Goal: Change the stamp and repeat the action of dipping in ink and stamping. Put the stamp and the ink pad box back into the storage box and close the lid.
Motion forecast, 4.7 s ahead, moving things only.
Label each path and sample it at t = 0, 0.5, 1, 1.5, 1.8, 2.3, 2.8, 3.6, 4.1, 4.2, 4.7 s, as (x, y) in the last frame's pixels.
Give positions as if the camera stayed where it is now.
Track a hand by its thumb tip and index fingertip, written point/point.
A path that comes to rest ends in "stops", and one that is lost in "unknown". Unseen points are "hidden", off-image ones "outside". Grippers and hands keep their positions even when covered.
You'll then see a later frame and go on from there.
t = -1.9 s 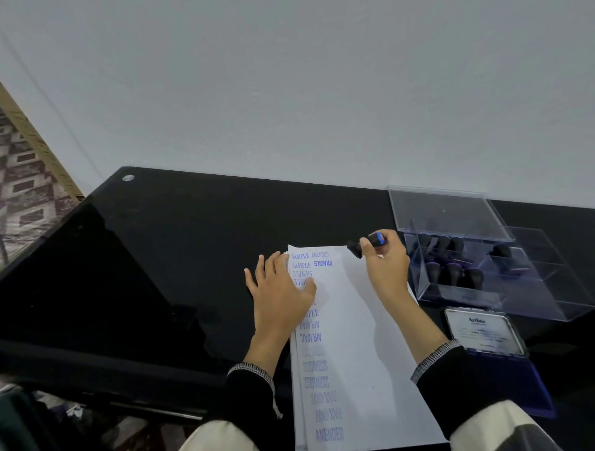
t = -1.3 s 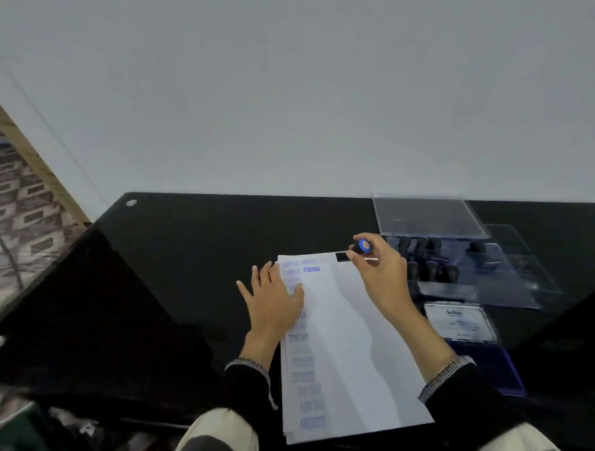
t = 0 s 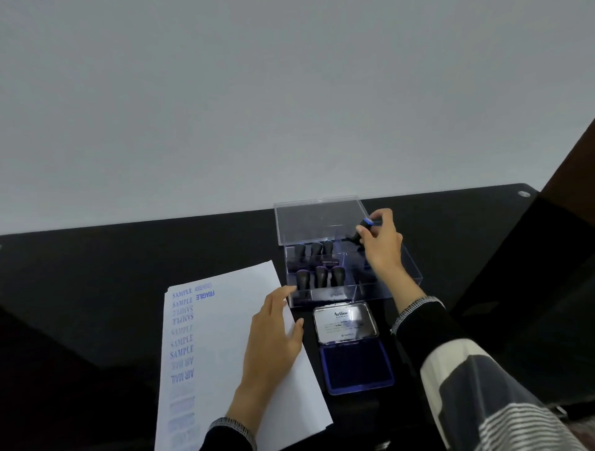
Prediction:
black rubber stamp with blue top: (363, 230) (351, 246) stops
stack of stamped white paper: (234, 361) (234, 361) (234, 361) (234, 361) (231, 370) (229, 364) (232, 337) (228, 332) stops
Artline ink pad box: (351, 346) (351, 346) (351, 346) (351, 346) (351, 346) (351, 346) (351, 346) (329, 353) (291, 321) (278, 322) (263, 336)
left hand: (302, 321)/(295, 288) (303, 321)/(294, 287) (295, 317)/(282, 285) (202, 334)/(200, 318) (172, 361)/(161, 363) (174, 364)/(173, 352) (173, 339)/(182, 329) (267, 347)/(280, 340) (245, 335)/(256, 317) (240, 337)/(243, 313) (224, 329)/(241, 319)
right hand: (362, 226)/(368, 219) (349, 242)/(350, 237) (342, 254)/(335, 247) (301, 354)/(298, 340) (268, 383)/(302, 346) (265, 361)/(290, 344) (283, 340)/(280, 328) (359, 329)/(356, 328) (323, 316)/(321, 300) (311, 321)/(312, 302) (305, 342)/(289, 326)

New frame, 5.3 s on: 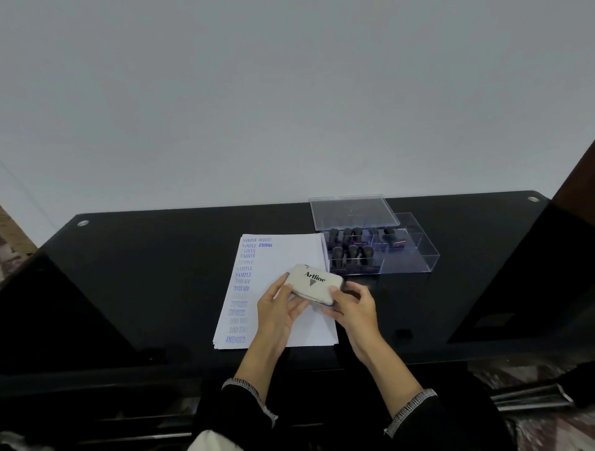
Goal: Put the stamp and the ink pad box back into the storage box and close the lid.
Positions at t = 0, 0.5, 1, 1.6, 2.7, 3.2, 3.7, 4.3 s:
Artline ink pad box: (313, 284) (422, 228) (397, 248) (394, 257) (400, 257) stops
clear plastic lid: (353, 213) (353, 213) (353, 213) (353, 213) (353, 213) (354, 211) (354, 201) (344, 153)
left hand: (294, 283)/(293, 274) (342, 271)/(336, 250) (347, 289)/(333, 252) (347, 289)/(333, 253) (254, 273)/(240, 264) (312, 228)/(314, 225) (316, 204)/(316, 206) (280, 141)/(288, 142)
right hand: (332, 288)/(341, 282) (446, 233)/(454, 224) (417, 239)/(421, 237) (406, 247)/(415, 259) (344, 284)/(339, 276) (363, 292)/(357, 284) (364, 290)/(359, 283) (389, 264)/(382, 257)

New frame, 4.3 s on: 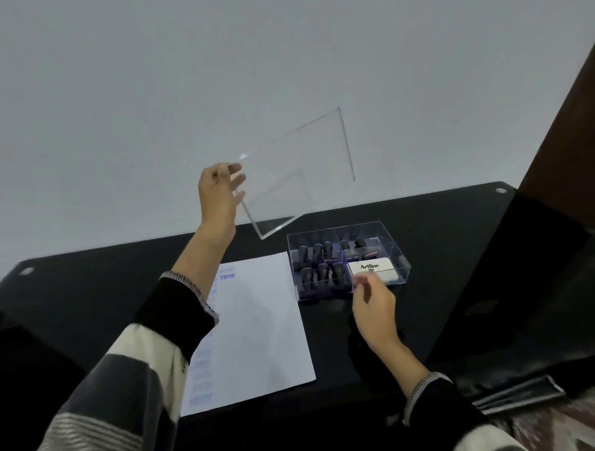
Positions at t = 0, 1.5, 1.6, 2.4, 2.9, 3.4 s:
clear plastic lid: (296, 172) (342, 250) (343, 249) (346, 248) (326, 213) (322, 208)
clear plastic storage box: (346, 261) (346, 261) (346, 261) (349, 262) (330, 225) (325, 220)
left hand: (223, 167)/(232, 167) (292, 261)/(291, 261) (295, 260)/(292, 260) (245, 292)/(244, 290) (245, 302)/(241, 293) (229, 304)/(237, 291)
right hand: (358, 285)/(350, 279) (380, 220)/(378, 215) (381, 220)/(379, 214) (319, 286)/(330, 262) (311, 238)/(315, 222) (315, 255)/(321, 239)

